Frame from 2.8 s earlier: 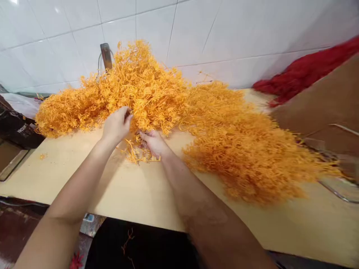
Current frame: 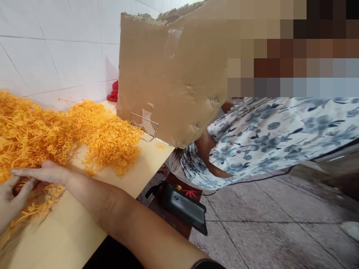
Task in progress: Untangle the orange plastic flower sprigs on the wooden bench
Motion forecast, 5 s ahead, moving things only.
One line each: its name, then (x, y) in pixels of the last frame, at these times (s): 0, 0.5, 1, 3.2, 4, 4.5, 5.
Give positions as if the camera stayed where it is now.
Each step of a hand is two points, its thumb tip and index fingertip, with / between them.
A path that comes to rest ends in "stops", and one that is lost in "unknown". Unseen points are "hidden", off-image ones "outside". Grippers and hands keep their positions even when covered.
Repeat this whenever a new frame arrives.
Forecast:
tangled bunch of orange plastic flower sprigs: (36, 196) (45, 193) (52, 191) (48, 196) (50, 191) (47, 189) (47, 191)

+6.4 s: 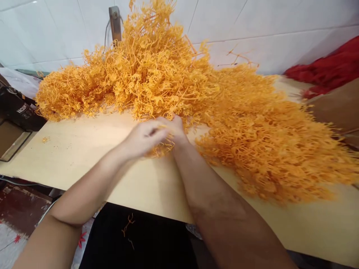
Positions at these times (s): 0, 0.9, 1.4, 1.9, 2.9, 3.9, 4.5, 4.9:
tangled bunch of orange plastic flower sprigs: (162, 142) (148, 133) (144, 134) (151, 137) hidden (151, 139) (150, 133) (149, 136)
left hand: (165, 133)/(160, 143) (146, 121)/(144, 122) (135, 122)/(138, 121) (148, 129)/(147, 134) (310, 109)/(333, 94) (151, 126)/(142, 134) (133, 111)/(132, 121) (136, 126)/(138, 127)
right hand: (155, 119)/(158, 117) (154, 112)/(153, 113) (152, 112)/(153, 113) (145, 119)/(147, 117) unknown

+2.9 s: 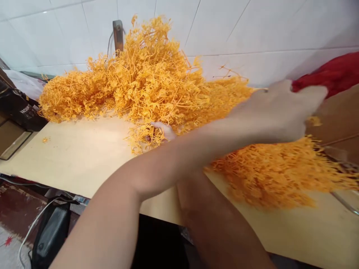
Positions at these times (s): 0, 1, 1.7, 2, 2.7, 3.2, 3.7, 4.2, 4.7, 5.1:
tangled bunch of orange plastic flower sprigs: hidden (147, 143) (147, 137) (146, 140) (148, 139) (136, 134) (139, 139) (145, 142) (142, 141) (146, 144)
left hand: (290, 122)/(309, 111) (148, 131)/(139, 138) (132, 116)/(131, 124) (134, 129)/(136, 131) (144, 130)/(143, 132) (120, 113)/(119, 116) (134, 124)/(135, 124) (151, 136)/(149, 129) (148, 128)/(145, 133) (144, 136)/(139, 141)

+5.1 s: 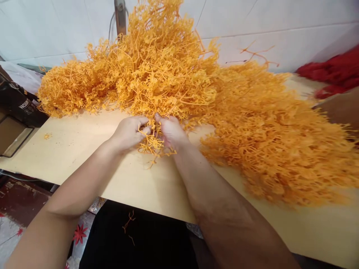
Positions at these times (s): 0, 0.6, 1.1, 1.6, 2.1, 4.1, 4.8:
tangled bunch of orange plastic flower sprigs: (153, 137) (149, 136) (151, 139) (151, 139) (161, 134) (154, 135) (151, 129)
left hand: (150, 130)/(145, 135) (160, 121)/(152, 125) (158, 128)/(148, 137) (160, 131)/(142, 138) (140, 123)/(128, 136) (151, 110)/(164, 108) (144, 124)/(143, 127)
right hand: (154, 114)/(152, 115) (149, 110)/(148, 113) (148, 119)/(148, 117) (144, 117)/(144, 116) unknown

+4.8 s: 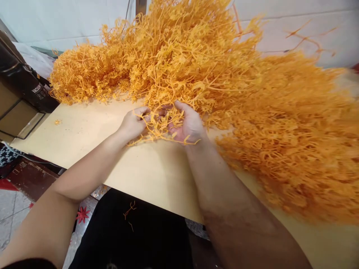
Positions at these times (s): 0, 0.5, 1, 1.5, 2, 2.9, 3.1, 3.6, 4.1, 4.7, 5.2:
tangled bunch of orange plastic flower sprigs: (162, 123) (151, 116) (158, 128) (148, 125) (138, 123) (150, 131) (151, 133) (152, 133) (155, 136) (150, 142) (148, 133)
left hand: (155, 116)/(153, 119) (138, 102)/(132, 107) (156, 125)/(154, 122) (144, 109)/(139, 110) (125, 102)/(122, 102) (157, 114)/(153, 119) (155, 109)/(152, 115) (148, 104)/(148, 109) (108, 99)/(113, 102) (159, 127)/(152, 124) (146, 114)/(142, 120)
right hand: (173, 98)/(164, 107) (170, 101)/(164, 108) (158, 108)/(159, 110) (154, 115)/(159, 112) (150, 113)/(157, 111) (152, 111)/(151, 113) (148, 114)/(146, 114) (148, 112)/(143, 113) (145, 124)/(146, 123) (135, 138)/(140, 130) (152, 113)/(148, 121)

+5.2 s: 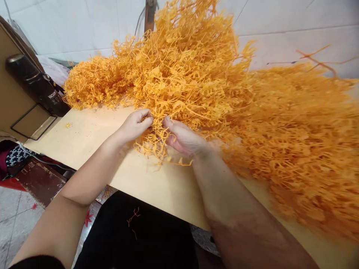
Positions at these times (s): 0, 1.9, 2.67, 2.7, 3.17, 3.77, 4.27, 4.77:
tangled bunch of orange plastic flower sprigs: (156, 137) (153, 135) (155, 133) (156, 133) (153, 135) (152, 136) (158, 134) (151, 131)
left hand: (154, 119)/(150, 125) (147, 121)/(150, 118) (155, 113)/(151, 119) (156, 114)/(151, 120) (160, 123)/(159, 127) (169, 118)/(158, 127) (164, 119)/(144, 133) (152, 116)/(158, 117)
right hand: (161, 118)/(156, 126) (160, 120)/(158, 125) (162, 121)/(159, 122) (163, 121)/(160, 122) (161, 120)/(162, 124) (162, 117)/(158, 120) (162, 118)/(163, 122) (161, 120)/(159, 121)

